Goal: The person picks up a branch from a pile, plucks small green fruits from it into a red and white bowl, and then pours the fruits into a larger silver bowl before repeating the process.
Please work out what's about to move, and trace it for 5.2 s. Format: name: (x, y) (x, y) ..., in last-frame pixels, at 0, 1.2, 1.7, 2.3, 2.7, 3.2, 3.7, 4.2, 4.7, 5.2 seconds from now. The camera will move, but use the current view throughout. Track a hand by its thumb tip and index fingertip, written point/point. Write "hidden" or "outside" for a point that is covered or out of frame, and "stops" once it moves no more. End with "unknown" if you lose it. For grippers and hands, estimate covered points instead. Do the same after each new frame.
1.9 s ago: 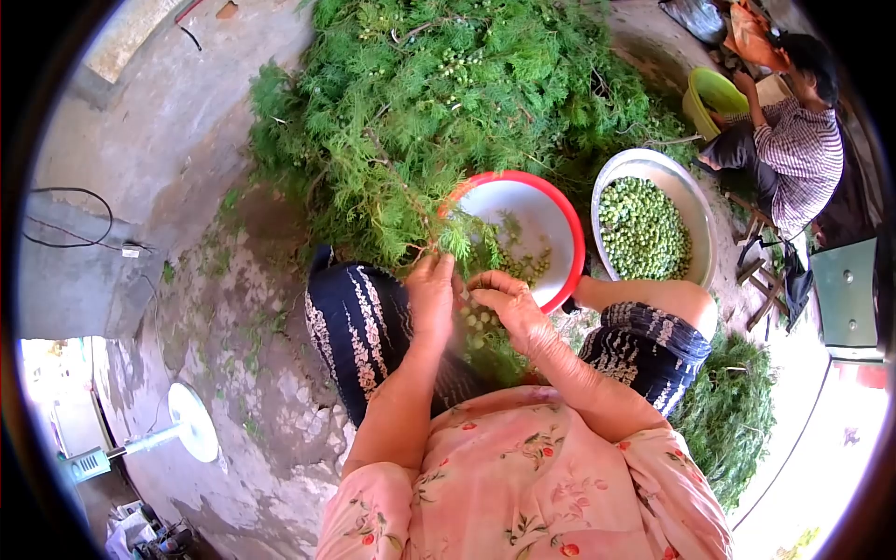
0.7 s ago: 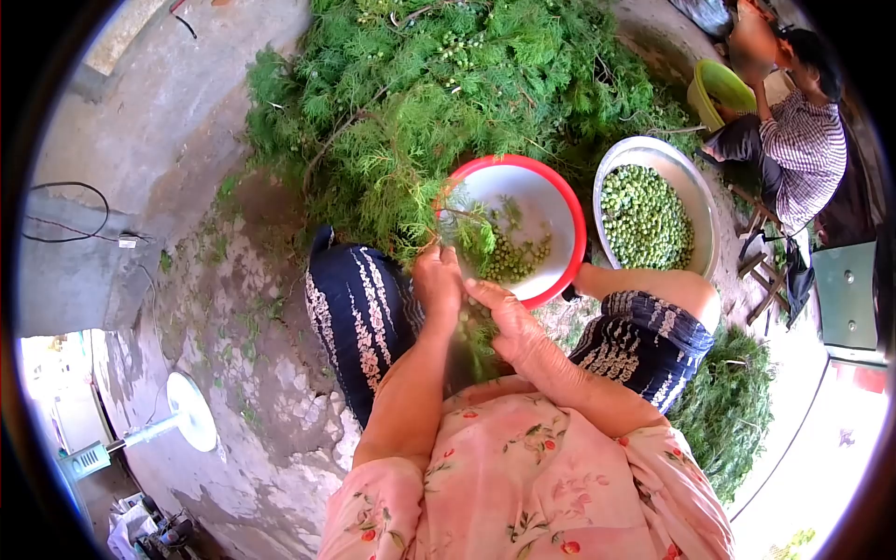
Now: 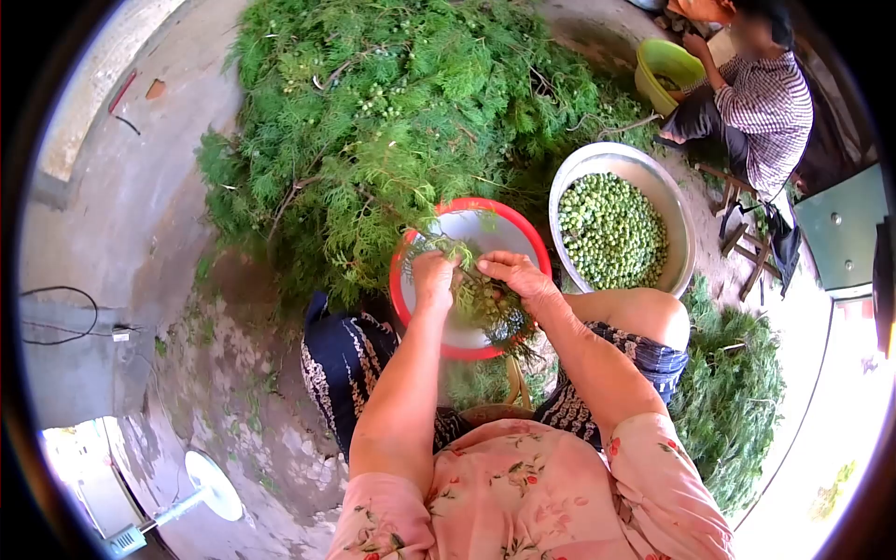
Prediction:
leafy cypress branch: (420, 227) (412, 254) (406, 255) (403, 249) (397, 251) (378, 265) (380, 264) (371, 272) (361, 281) (361, 284)
left hand: (458, 253)/(457, 250) (459, 281)/(462, 276) (465, 296)/(459, 278) (459, 296)/(453, 280) (458, 297)/(447, 279) (436, 298)/(428, 293) (439, 297)/(432, 286) (440, 303)/(432, 296) (419, 295)/(414, 291) (423, 297)/(413, 288)
right hand: (479, 266)/(478, 264) (467, 285)/(474, 280) (466, 261)/(462, 278) (456, 273)/(464, 280) (463, 248)/(471, 260) (467, 245)/(472, 247) (449, 289)/(449, 291) (457, 325)/(465, 332) (478, 326)/(485, 331) (453, 311)/(458, 300)

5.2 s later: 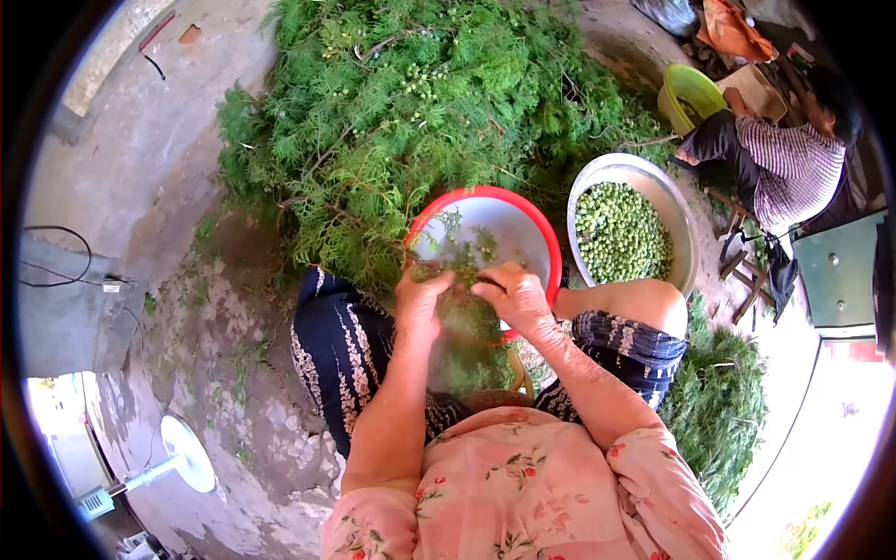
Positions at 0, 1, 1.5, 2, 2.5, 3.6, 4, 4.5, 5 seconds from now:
leafy cypress branch: (389, 249) (392, 237) (393, 248) (388, 241) (394, 247) (400, 260) stops
left hand: (451, 270)/(439, 261) (423, 263)/(429, 265) (417, 277)/(423, 282) (410, 257)/(421, 257) (422, 258)/(433, 260) (437, 278)/(441, 280) (442, 282)/(446, 283) stops
right hand: (480, 287)/(485, 277) (463, 309)/(472, 308) (470, 358)/(477, 360) (509, 296)/(511, 282) (467, 313)/(456, 318) (477, 354)/(466, 341) (482, 364)/(470, 351) (486, 366)/(478, 371) (490, 372)/(482, 382)

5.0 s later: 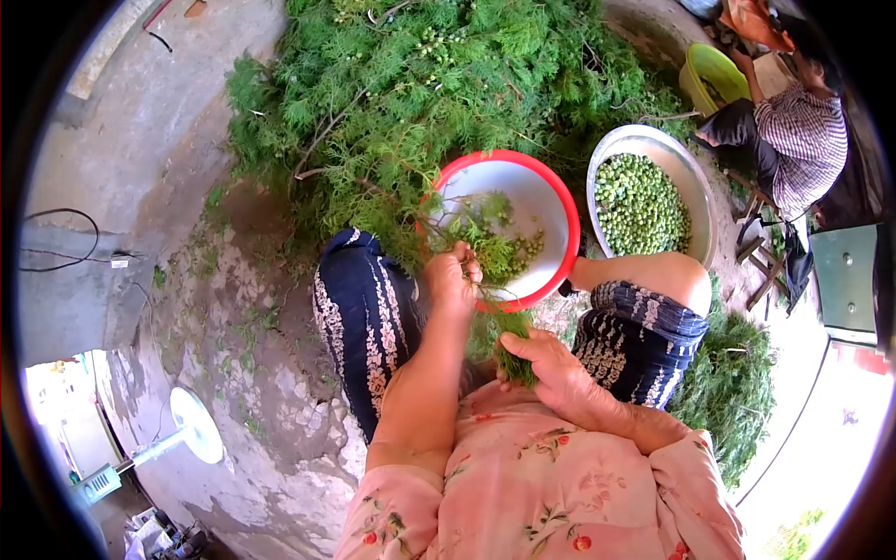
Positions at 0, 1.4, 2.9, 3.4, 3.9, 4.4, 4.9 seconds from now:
leafy cypress branch: (417, 221) (445, 135) (686, 111) (812, 318) (732, 375) hidden hidden
left hand: (460, 245)/(464, 246) (501, 268)/(506, 261) (488, 268)/(491, 269) (510, 274)/(512, 276) (483, 211)/(483, 215) (388, 113)/(397, 115) (380, 87)/(388, 91)
right hand: (510, 335)/(501, 346) (475, 219)/(474, 220) (710, 214)/(699, 228) (809, 351)/(797, 360) (770, 393)/(766, 388) (681, 204)/(679, 198) (558, 212)/(554, 212)

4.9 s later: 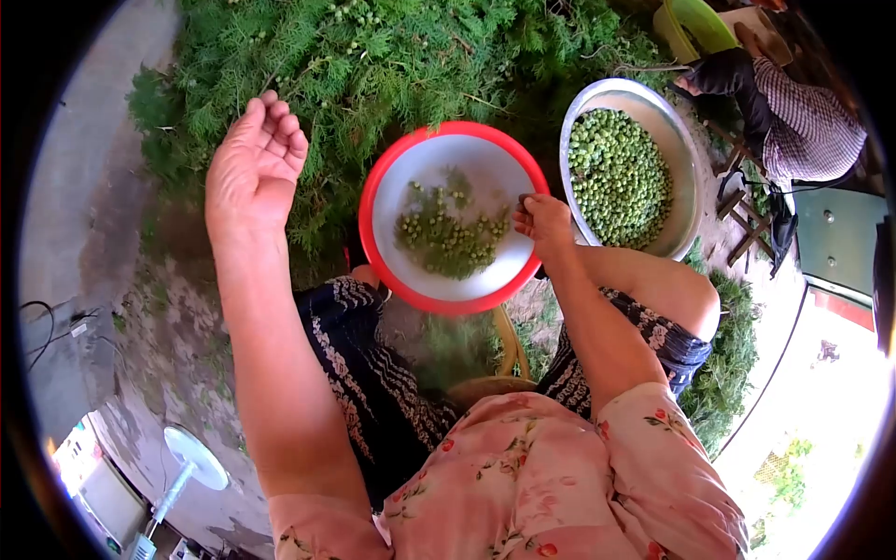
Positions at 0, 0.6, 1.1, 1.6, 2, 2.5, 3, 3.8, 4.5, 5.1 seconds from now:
cypress branch with long crooked stem: (280, 70) (280, 70) (280, 70) (280, 70) (280, 70) (280, 70) (287, 75) (298, 111) (291, 132) (260, 125)
left hand: (256, 99)/(270, 99) (243, 82)/(263, 75) (257, 65)/(274, 63) (204, 101)/(221, 88) (221, 87)/(237, 81) (189, 105)/(204, 94) (184, 110)/(198, 99) (153, 175)/(155, 156) (133, 195)/(140, 180) (164, 140)/(176, 132)
right hand: (527, 198)/(522, 197) (443, 279)/(441, 271) (445, 210)/(443, 199) (428, 161)/(424, 154) (378, 82)/(380, 72) (361, 24)/(364, 11) (347, 68)/(351, 46) (340, 121)/(337, 102) (259, 92)/(247, 83) (244, 67)/(266, 65)

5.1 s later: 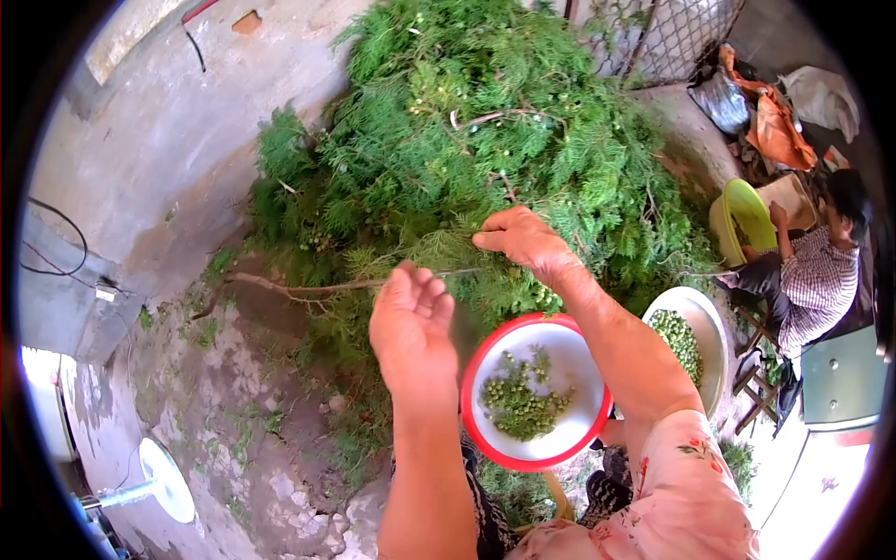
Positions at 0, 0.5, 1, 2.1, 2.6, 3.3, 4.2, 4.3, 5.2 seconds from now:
cypress branch with long crooked stem: (434, 274) (515, 335) (555, 342) (561, 342) (576, 342) (584, 345) (578, 333) (580, 334) (560, 336)
left hand: (396, 269)/(408, 268) (586, 315)/(583, 293) (610, 318)/(611, 307) (635, 335)/(640, 329) (658, 350)/(655, 327) (670, 360)/(655, 327) (620, 326)/(609, 314) (616, 333)/(613, 323) (621, 301)/(615, 306)
right hand: (477, 239)/(487, 243) (612, 298)/(609, 288) (668, 313)/(666, 298) (642, 323)/(637, 315) (648, 329)/(649, 323) (681, 286)/(678, 286) (692, 321)/(679, 346) (711, 317)/(692, 348) (669, 384)/(656, 379)

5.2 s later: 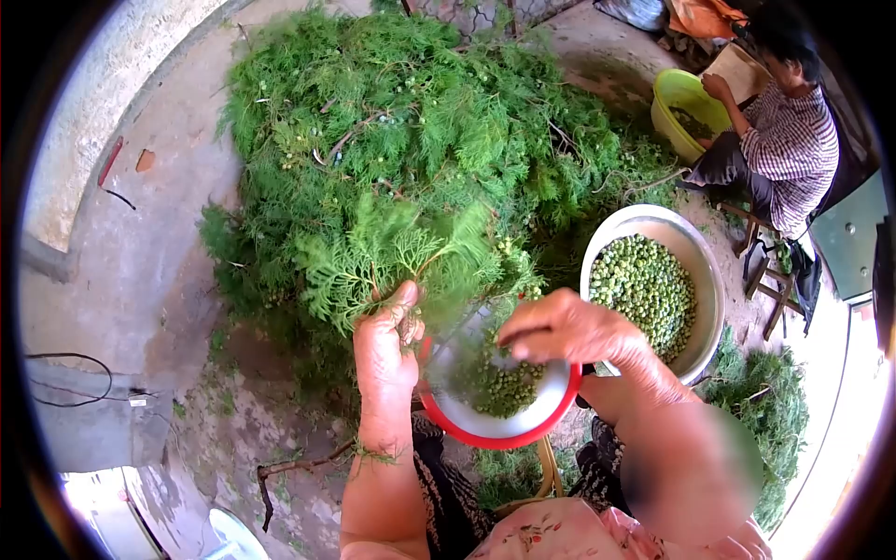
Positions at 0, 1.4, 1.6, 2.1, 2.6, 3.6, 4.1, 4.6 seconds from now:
cypress branch with long crooked stem: (427, 322) (430, 330) (429, 333) (415, 343) (397, 353) (381, 320) (389, 310) (376, 308)
left hand: (405, 283)/(407, 289) (375, 271)/(380, 302) (362, 272)/(371, 302) (372, 283)/(374, 292) (323, 281)/(332, 290) (417, 297)/(435, 299) (425, 299)/(427, 300) (387, 300)/(391, 303)
right hand: (517, 351)/(511, 346) (511, 396)/(504, 387) (507, 384)/(503, 380) (470, 319)/(450, 308) (460, 326)/(466, 320) (446, 336)/(442, 327) (456, 350)/(462, 343) (505, 379)/(483, 356)

